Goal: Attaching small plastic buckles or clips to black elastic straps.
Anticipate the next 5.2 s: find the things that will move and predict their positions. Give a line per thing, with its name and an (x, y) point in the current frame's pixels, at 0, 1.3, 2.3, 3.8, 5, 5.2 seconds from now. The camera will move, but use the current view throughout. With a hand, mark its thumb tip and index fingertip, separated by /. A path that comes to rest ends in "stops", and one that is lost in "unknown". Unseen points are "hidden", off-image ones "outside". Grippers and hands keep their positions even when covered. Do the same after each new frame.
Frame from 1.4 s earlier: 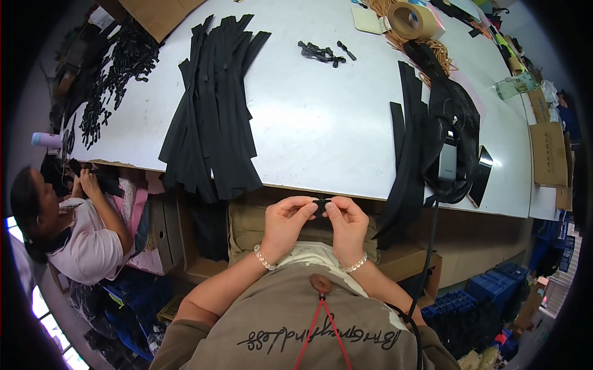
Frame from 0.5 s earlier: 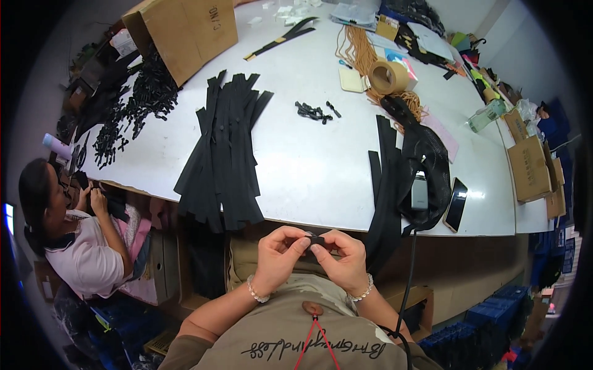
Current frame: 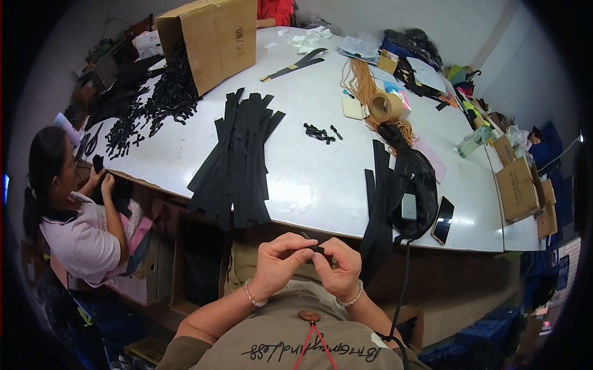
right hand: (317, 256)/(321, 256) (316, 258)/(318, 258) (318, 244)/(315, 248) (318, 249)/(319, 247) (331, 246)/(324, 244) (325, 252)/(317, 239)

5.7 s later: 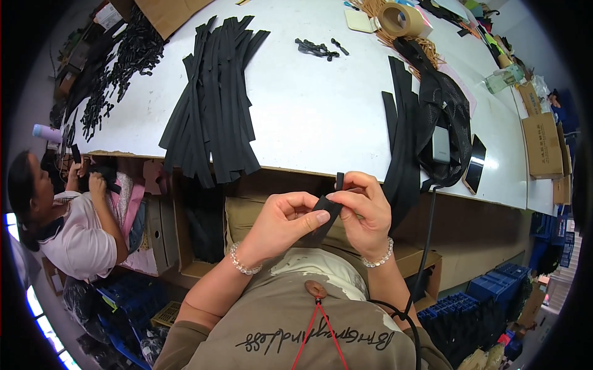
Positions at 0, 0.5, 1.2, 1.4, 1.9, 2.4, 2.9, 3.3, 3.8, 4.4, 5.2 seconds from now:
small black zipper slider: (337, 190) (326, 195) (342, 181) (342, 181) (333, 186) (329, 194) (339, 194) (336, 196) (332, 199) (331, 203) (330, 204)
left hand: (326, 216)/(328, 215) (324, 211)/(328, 209) (319, 212)/(324, 208) (323, 212)/(329, 210) (320, 207)/(321, 195) (315, 209)/(323, 191) (321, 212)/(322, 200) (319, 211)/(320, 202) (318, 211)/(319, 204) stops
right hand: (341, 203)/(336, 194) (335, 199)/(334, 194) (349, 186)/(345, 181) (346, 185)/(341, 177) (340, 191)/(332, 179) (336, 199)/(330, 188) (345, 196)/(339, 187) (342, 199)/(335, 189) (338, 202)/(333, 193) (336, 205)/(332, 196) (335, 207)/(332, 197)

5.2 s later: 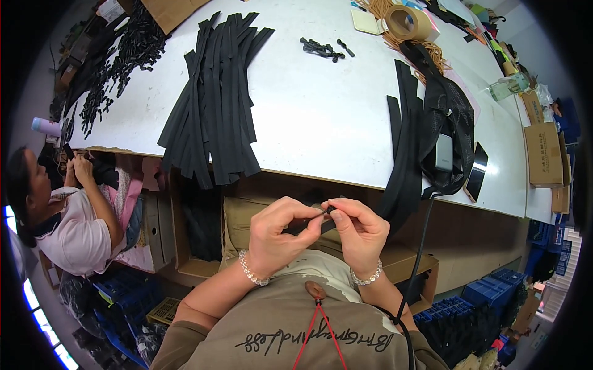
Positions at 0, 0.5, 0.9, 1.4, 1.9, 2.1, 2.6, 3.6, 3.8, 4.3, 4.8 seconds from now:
black zipper strap: (316, 226) (317, 229) (316, 229) (310, 227) (309, 227) (310, 228) (309, 231) (310, 219) (310, 219) (311, 221) (312, 214)
small black zipper slider: (331, 210) (325, 212) (320, 211) (315, 204) (318, 199) (317, 204) (317, 206) (314, 206) (314, 208) (314, 210) (314, 203)
left hand: (316, 218)/(317, 212) (315, 220)/(315, 216) (312, 218)/(312, 214) (309, 210)/(308, 205) (310, 208)/(309, 201) (312, 215)/(311, 209) (311, 215)/(310, 208) (305, 205)/(312, 201) (307, 205)/(313, 204) (307, 207)/(313, 206) (309, 207)/(314, 197)
right hand: (336, 214)/(333, 203) (332, 215)/(331, 207) (330, 216)/(328, 209) (328, 213)/(326, 200) (322, 213)/(328, 200) (324, 216)/(327, 204) (324, 213)/(325, 203) (319, 219)/(328, 227) (320, 219)/(329, 227) (321, 219)/(329, 226) (324, 207)/(324, 212)

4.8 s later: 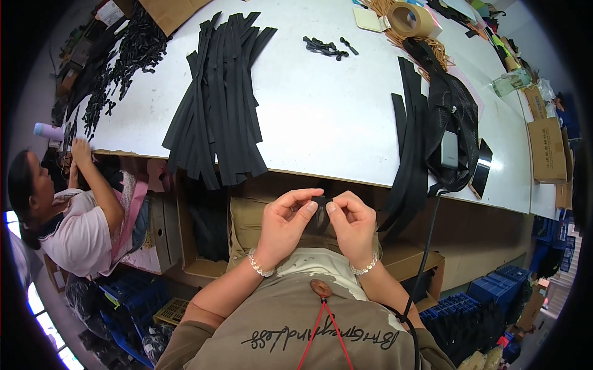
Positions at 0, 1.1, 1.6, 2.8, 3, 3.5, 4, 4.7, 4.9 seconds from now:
black zipper strap: (320, 213) (319, 215) (320, 225) (319, 211) (318, 209) (318, 209) (317, 206) (322, 212) (322, 211)
small black zipper slider: (322, 202) (321, 207) (322, 216) (323, 192) (324, 187) (323, 189) (324, 190) (324, 204) (323, 204)
left hand: (317, 206)/(321, 196) (318, 214)/(320, 201) (317, 223)/(322, 211) (317, 193)/(318, 192) (316, 188)/(319, 189) (316, 186)/(317, 188) (316, 190)/(318, 189) (319, 212)/(317, 209) (320, 210)/(317, 207)
right hand: (331, 206)/(332, 211) (329, 213)/(330, 216) (331, 218)/(330, 222) (332, 195)/(331, 194) (332, 191)/(331, 190) (331, 190)/(330, 190) (330, 195)/(329, 192) (333, 212)/(334, 209) (333, 211)/(334, 207)

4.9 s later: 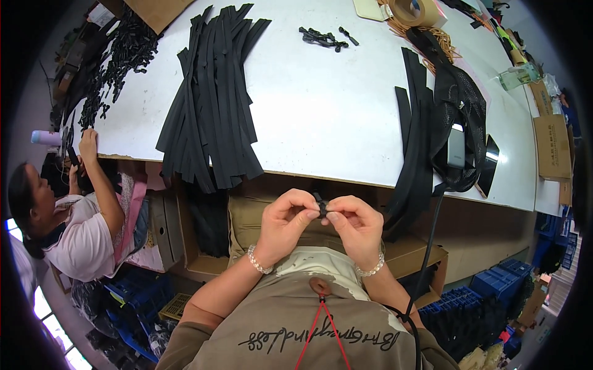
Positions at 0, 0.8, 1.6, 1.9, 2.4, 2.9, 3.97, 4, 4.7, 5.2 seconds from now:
black zipper strap: (321, 215) (322, 216) (323, 226) (324, 224) (318, 200) (316, 207) (317, 208) (318, 207) (319, 200) (319, 198)
small black zipper slider: (322, 206) (322, 201) (323, 211) (326, 212) (324, 192) (321, 189) (320, 186) (321, 186) (320, 201) (320, 190)
left hand: (318, 213)/(315, 210) (325, 222)/(319, 214) (319, 229)/(317, 224) (317, 226)/(317, 220) (316, 197)/(317, 195) (314, 192)/(315, 190) (313, 185)/(315, 186) (313, 185)/(315, 186) (311, 202)/(311, 198) (312, 187)/(315, 187)
right hand: (332, 214)/(333, 210) (330, 219)/(328, 206) (329, 230)/(328, 221) (330, 227)/(334, 215) (333, 198)/(330, 197) (329, 192)/(325, 192) (330, 186)/(329, 187) (330, 186)/(329, 187) (329, 205)/(331, 199) (329, 188)/(327, 189)

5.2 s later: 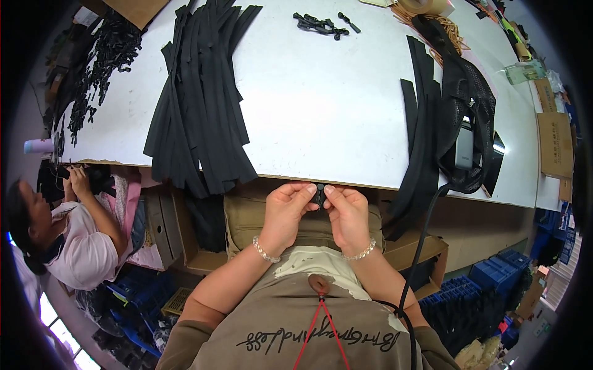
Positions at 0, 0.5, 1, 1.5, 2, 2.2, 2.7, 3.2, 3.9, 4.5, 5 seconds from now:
black zipper strap: (319, 199) (318, 206) (320, 197) (320, 200) (331, 254) (335, 271) (334, 282) (317, 278) (309, 218) (313, 212) (314, 208)
small black zipper slider: (320, 190) (321, 190) (321, 193) (321, 183) (333, 247) (337, 265) (336, 277) (320, 264) (316, 192) (323, 190) (320, 188)
left hand: (310, 187)/(314, 186) (311, 185)/(316, 188) (312, 197)/(312, 191) (310, 180)/(314, 182) (322, 252)/(325, 245) (324, 274)/(328, 270) (329, 286)/(331, 281) (314, 271)/(314, 265) (311, 199)/(311, 194) (317, 192)/(319, 190) (315, 191)/(318, 187)
right hand: (328, 188)/(326, 188) (333, 189)/(332, 190) (330, 200)/(330, 193) (331, 182)/(331, 187) (341, 247)/(343, 242) (347, 268)/(350, 268) (342, 277)/(343, 275) (325, 267)/(323, 264) (325, 195)/(323, 194) (329, 191)/(330, 192) (330, 189)/(329, 187)

